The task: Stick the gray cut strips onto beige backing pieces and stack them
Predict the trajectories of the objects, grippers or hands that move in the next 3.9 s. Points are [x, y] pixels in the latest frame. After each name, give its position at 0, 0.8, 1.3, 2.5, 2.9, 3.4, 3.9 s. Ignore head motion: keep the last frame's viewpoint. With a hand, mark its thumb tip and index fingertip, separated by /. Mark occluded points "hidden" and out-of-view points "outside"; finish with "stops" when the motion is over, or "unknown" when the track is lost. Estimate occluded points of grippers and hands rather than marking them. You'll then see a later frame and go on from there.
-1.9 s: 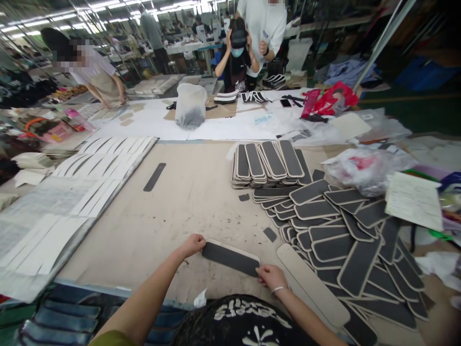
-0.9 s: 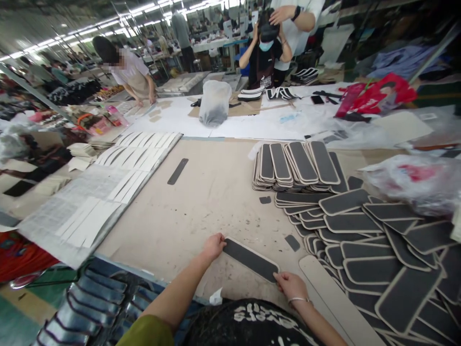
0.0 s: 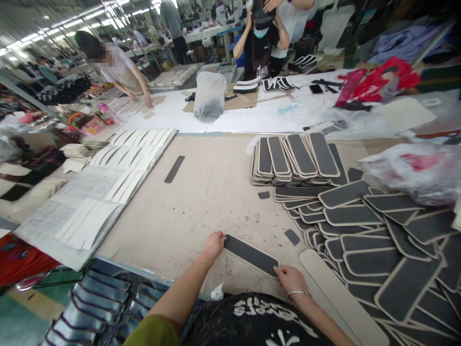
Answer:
left hand: [224, 238]/[223, 240] [224, 237]/[223, 240] [222, 236]/[221, 236] [244, 259]/[245, 241] [244, 258]/[245, 242] [261, 276]/[259, 252] [233, 257]/[233, 237]
right hand: [275, 266]/[277, 279] [274, 266]/[278, 278] [274, 266]/[278, 279] [277, 268]/[284, 278] [239, 274]/[238, 249] [266, 280]/[267, 257] [265, 281]/[266, 257]

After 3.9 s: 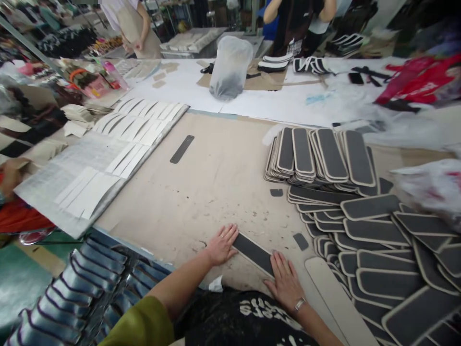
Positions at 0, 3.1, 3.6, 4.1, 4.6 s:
gray cut strip: [254, 254] hidden outside stops
gray cut strip: [182, 149] [189, 152] [257, 264] [264, 297] [249, 286]
left hand: [238, 252]/[239, 231] [188, 164]/[186, 165] [225, 259]/[230, 263] [233, 282]/[241, 290] [227, 280]/[234, 284]
right hand: [268, 280]/[272, 257] [272, 235]/[271, 220] [289, 233]/[280, 226] [300, 273]/[287, 261] [280, 267]/[271, 262]

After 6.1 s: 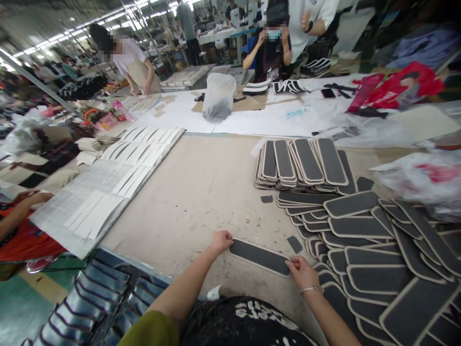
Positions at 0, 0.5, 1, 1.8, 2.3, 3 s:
left hand: [232, 244]/[231, 242] [233, 242]/[231, 241] [232, 243]/[232, 241] [233, 242]/[232, 242] [235, 244]/[235, 238] [243, 263]/[245, 242]
right hand: [289, 262]/[293, 264] [290, 262]/[292, 262] [290, 262]/[292, 261] [254, 276]/[254, 252] [279, 279]/[282, 256] [280, 278]/[282, 255]

